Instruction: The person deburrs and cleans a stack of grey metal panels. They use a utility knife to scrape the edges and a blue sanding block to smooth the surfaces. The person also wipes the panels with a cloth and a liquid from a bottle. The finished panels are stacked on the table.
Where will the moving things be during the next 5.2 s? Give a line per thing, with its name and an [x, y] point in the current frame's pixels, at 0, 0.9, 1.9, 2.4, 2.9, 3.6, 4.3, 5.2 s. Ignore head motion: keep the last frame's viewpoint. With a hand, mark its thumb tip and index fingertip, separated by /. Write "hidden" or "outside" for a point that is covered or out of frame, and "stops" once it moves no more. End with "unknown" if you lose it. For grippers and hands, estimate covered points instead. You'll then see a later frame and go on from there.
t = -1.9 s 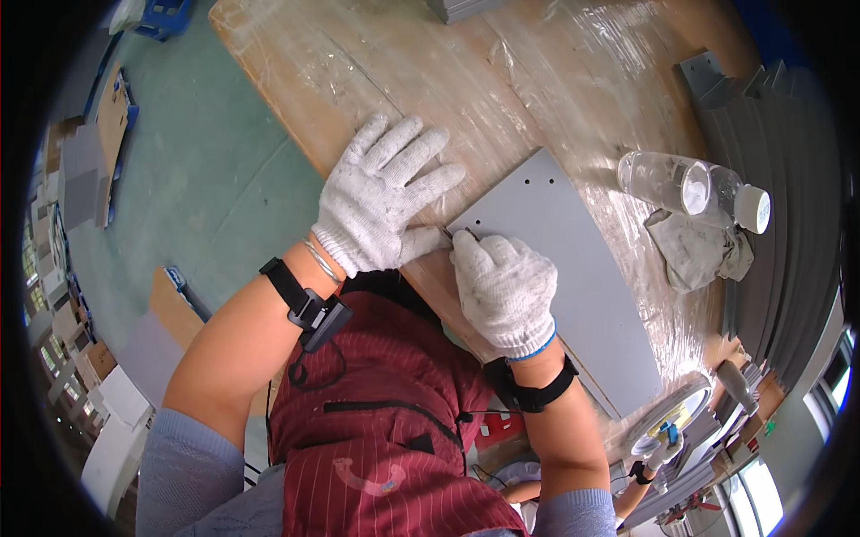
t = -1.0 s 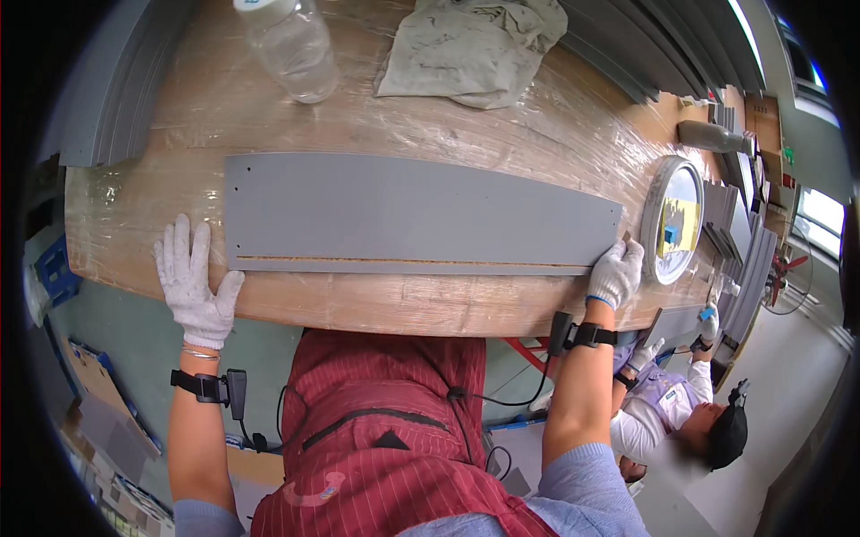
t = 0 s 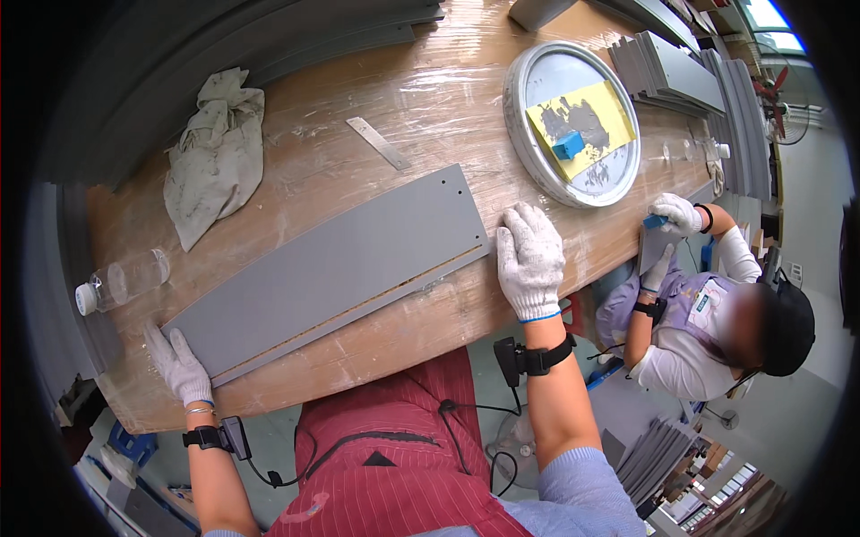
grey curved panel with groove and holes: [336, 275] [327, 281] [301, 311] [301, 347] [256, 348] [185, 378] [183, 413] [194, 366]
blue sanding block: [568, 145] [536, 187] [470, 227] [471, 228] [199, 419] [415, 385] [102, 461] [179, 521]
left hand: [174, 331]/[148, 321] [181, 325]/[157, 307] [180, 388]/[184, 376] [178, 411]/[182, 395] [125, 410]/[141, 390] [94, 415]/[115, 396] [92, 448]/[120, 400] [143, 454]/[148, 422]
right hand: [509, 227]/[518, 210] [547, 190]/[548, 169] [489, 226]/[479, 211] [493, 228]/[488, 214] [201, 421]/[181, 378] [456, 408]/[466, 336] [121, 468]/[84, 448] [207, 519]/[166, 509]

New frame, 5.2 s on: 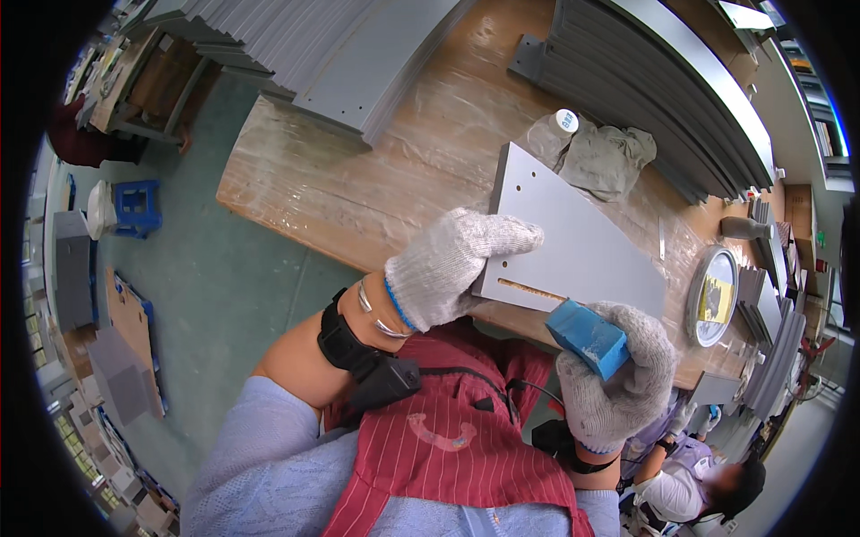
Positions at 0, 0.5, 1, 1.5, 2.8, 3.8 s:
grey curved panel with groove and holes: [580, 248] [580, 271] [584, 281] [613, 305] [606, 298] [595, 327]
blue sanding block: [587, 337] [576, 330] [601, 344] [581, 400] [653, 417] [680, 317]
left hand: [526, 250]/[544, 238] [521, 243]/[540, 248] [524, 251]/[546, 255] [567, 269]/[585, 276] [560, 329]/[579, 301] [534, 341]/[572, 297]
right hand: [550, 360]/[606, 314] [545, 339]/[596, 314] [571, 349]/[622, 331] [532, 396]/[605, 398] [620, 404]/[691, 398] [645, 328]/[713, 279]

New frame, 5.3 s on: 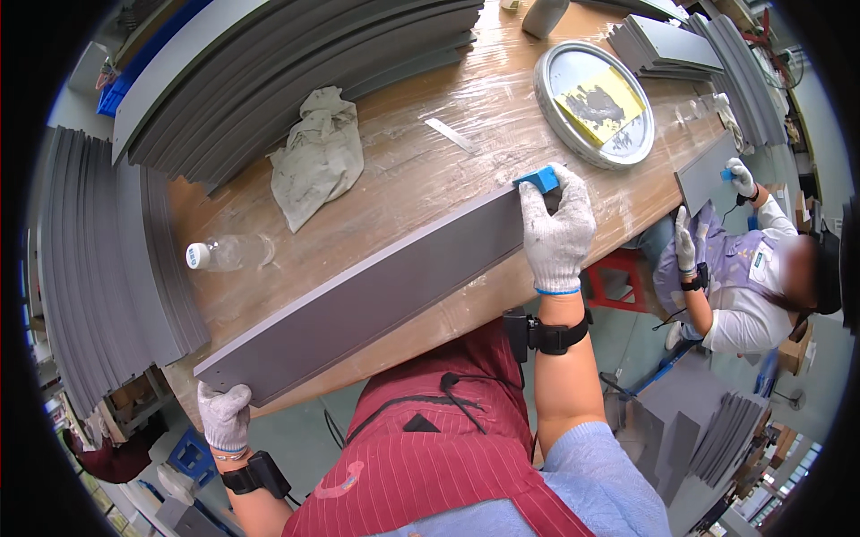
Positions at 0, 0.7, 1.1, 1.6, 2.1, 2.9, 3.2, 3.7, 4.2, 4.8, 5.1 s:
grey curved panel with groove and holes: [383, 295] [413, 293] [400, 279] [406, 278] [407, 272] [406, 269] [406, 268] [406, 266] [410, 282] [412, 283] [417, 280]
blue sanding block: [539, 180] [581, 153] [575, 154] [546, 169] [588, 225] [570, 223] [558, 231] [534, 247] [627, 121] [624, 115] [635, 123]
left hand: [244, 393]/[225, 357] [218, 382]/[206, 354] [224, 354]/[218, 334] [232, 342]/[230, 326] [236, 333]/[243, 326] [242, 333]/[249, 328] [243, 333]/[250, 327] [243, 335]/[251, 329] [248, 342]/[256, 337] stops
right hand: [527, 186]/[549, 169] [584, 149]/[581, 147] [577, 151]/[577, 149] [544, 171]/[548, 166] [584, 226]/[591, 219] [559, 228]/[583, 214] [548, 235]/[569, 219] [533, 252]/[547, 229] [620, 121]/[633, 117] [616, 112]/[631, 110] [624, 125]/[639, 122]

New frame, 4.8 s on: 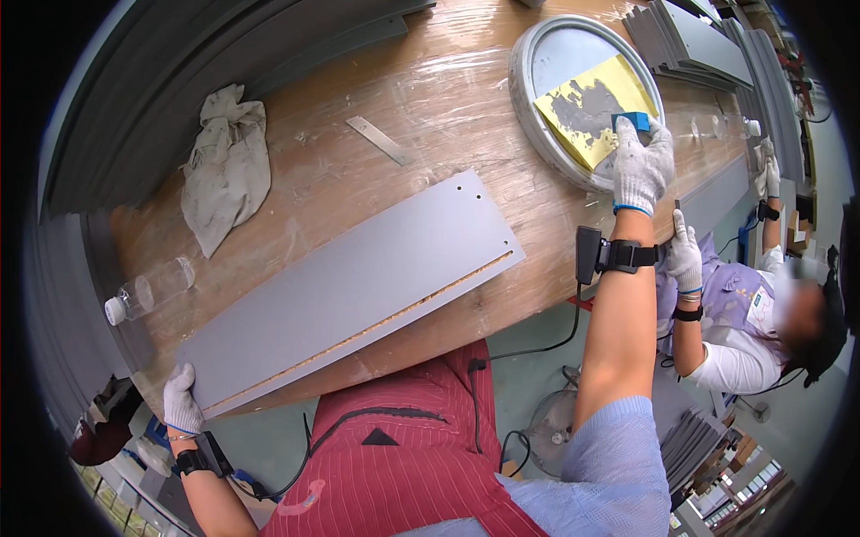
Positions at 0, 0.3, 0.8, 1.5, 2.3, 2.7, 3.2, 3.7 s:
grey curved panel with groove and holes: [352, 289] [358, 285] [357, 276] [354, 272] [340, 280] [339, 284] [322, 294] [282, 332]
blue sanding block: [630, 122] [644, 141] [541, 270] [515, 294] [438, 331] [421, 332] [329, 379] [263, 427]
right hand: [621, 117]/[640, 118] [628, 142]/[649, 140] [526, 276]/[559, 260] [487, 302]/[522, 287] [418, 336]/[446, 324] [409, 337]/[434, 325] [333, 377]/[341, 365] [274, 424]/[262, 418]

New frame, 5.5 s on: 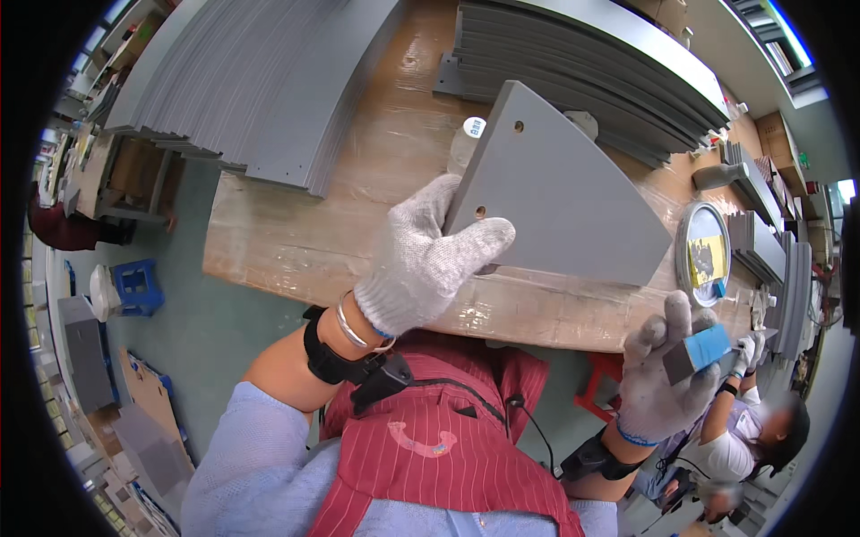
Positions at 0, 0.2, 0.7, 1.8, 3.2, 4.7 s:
grey curved panel with groove and holes: [564, 208] [520, 221] [486, 211] [478, 265] [510, 269] [493, 274]
blue sanding block: [697, 352] [625, 287] [432, 285] [460, 177] [646, 242] [656, 270]
left hand: [506, 254]/[503, 214] [450, 246]/[456, 200] [346, 190]/[462, 208] [446, 264]/[442, 225] [375, 237]/[365, 202] [369, 208]/[365, 222]
right hand: [716, 371]/[703, 306] [625, 314]/[632, 253] [434, 311]/[429, 254] [457, 194]/[477, 158] [641, 244]/[652, 237] [656, 273]/[657, 267]

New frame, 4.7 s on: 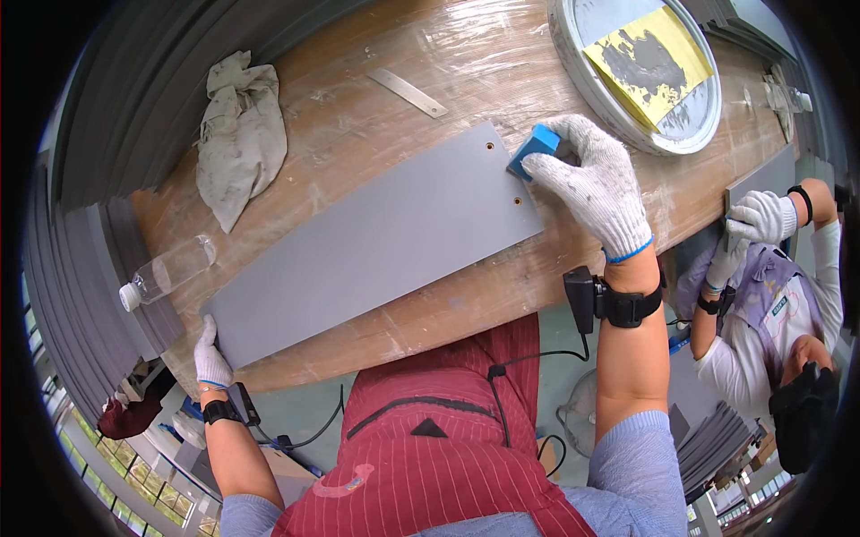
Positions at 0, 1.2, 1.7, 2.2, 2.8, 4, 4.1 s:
grey curved panel with groove and holes: [376, 242] [372, 234] [376, 232] [379, 232] [368, 227] [252, 360] [258, 353]
blue sanding block: [533, 152] [465, 293] [574, 239] [587, 240] [469, 277] [249, 436] [258, 431]
left hand: [207, 315]/[224, 312] [206, 310]/[224, 309] [206, 309]/[224, 308] [207, 308]/[224, 307] [211, 303]/[225, 301] [209, 366]/[220, 347] [210, 362]/[220, 343]
right hand: [532, 162]/[540, 138] [491, 293]/[480, 244] [568, 244]/[605, 225] [569, 243]/[605, 231] [448, 283]/[481, 271] [263, 433]/[233, 438] [270, 427]/[240, 435]

